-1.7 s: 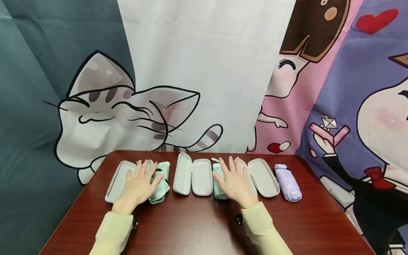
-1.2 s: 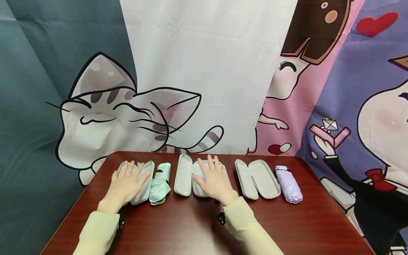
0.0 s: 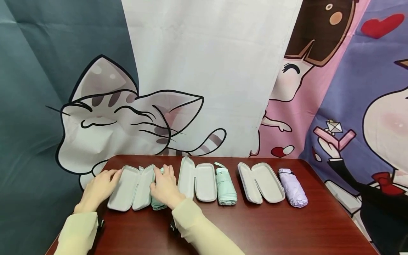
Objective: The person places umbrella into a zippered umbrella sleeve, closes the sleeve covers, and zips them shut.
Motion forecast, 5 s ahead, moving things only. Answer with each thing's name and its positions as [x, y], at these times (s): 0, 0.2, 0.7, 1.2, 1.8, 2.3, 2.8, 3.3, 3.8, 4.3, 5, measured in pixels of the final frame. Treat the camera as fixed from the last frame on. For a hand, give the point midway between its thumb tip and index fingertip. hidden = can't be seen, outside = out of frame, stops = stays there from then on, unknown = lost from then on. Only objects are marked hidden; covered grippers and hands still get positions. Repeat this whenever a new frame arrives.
mint green folded umbrella: [161, 188] [161, 188] [162, 188] [162, 188] [161, 189] [161, 186] [158, 179] [145, 185] [148, 189] stops
left hand: [118, 172] [116, 174] [115, 181] [115, 182] [113, 182] [114, 182] [115, 182] [115, 181] stops
right hand: [152, 176] [151, 178] [153, 180] [156, 182] [157, 181] [159, 178] [156, 170] [142, 176] [142, 183] [143, 185] [145, 180]

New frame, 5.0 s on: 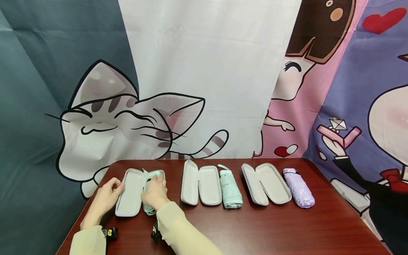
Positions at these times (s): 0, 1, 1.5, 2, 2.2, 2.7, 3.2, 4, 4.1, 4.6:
mint green zippered umbrella case: [140, 193] [141, 191] [141, 192] [141, 192] [141, 191] [142, 191] [143, 189] [148, 190] [149, 190] [153, 190]
left hand: [121, 187] [120, 186] [122, 185] [123, 185] [124, 183] [124, 178] [132, 177] [146, 177] [147, 177] [152, 180]
right hand: [148, 185] [150, 182] [150, 183] [161, 179] [165, 180] [164, 187] stops

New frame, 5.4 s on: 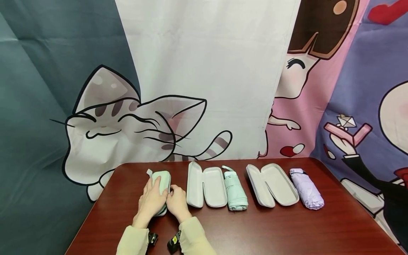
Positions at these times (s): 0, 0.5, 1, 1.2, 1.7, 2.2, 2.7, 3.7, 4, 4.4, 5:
left hand: [161, 183] [162, 184] [162, 184] [162, 184] [160, 184] [151, 185] [150, 190] [151, 201] [148, 199] [145, 198] [141, 200]
right hand: [168, 191] [169, 191] [169, 190] [169, 190] [166, 190] [150, 188] [149, 194] [152, 193] [154, 195] [155, 196] [152, 196]

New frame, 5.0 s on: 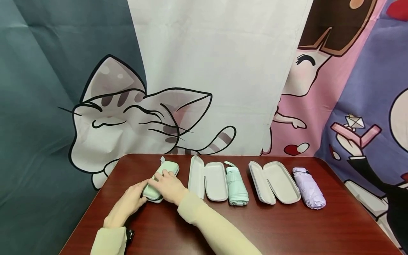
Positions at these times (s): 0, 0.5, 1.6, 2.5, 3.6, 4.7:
left hand: [144, 190] [142, 193] [148, 182] [152, 181] [144, 197] [137, 203]

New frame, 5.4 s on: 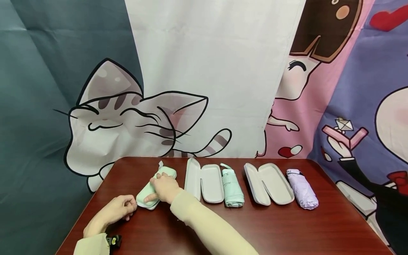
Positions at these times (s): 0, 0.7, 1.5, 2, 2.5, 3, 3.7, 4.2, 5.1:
left hand: [134, 210] [131, 206] [130, 204] [129, 209] [128, 207] [128, 205] [130, 206] [133, 205] [134, 202]
right hand: [146, 194] [154, 191] [152, 195] [150, 193] [150, 195] [156, 195] stops

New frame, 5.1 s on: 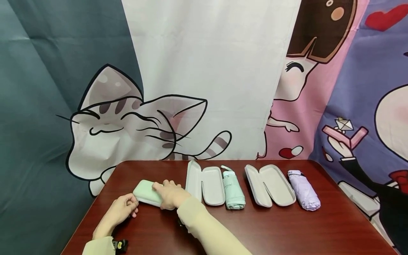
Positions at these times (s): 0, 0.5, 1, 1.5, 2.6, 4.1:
mint green zippered umbrella case: [156, 195] [156, 194] [155, 194] [154, 196] [155, 197] [147, 204]
right hand: [155, 200] [154, 201] [150, 201] [148, 199] [152, 199] [145, 208]

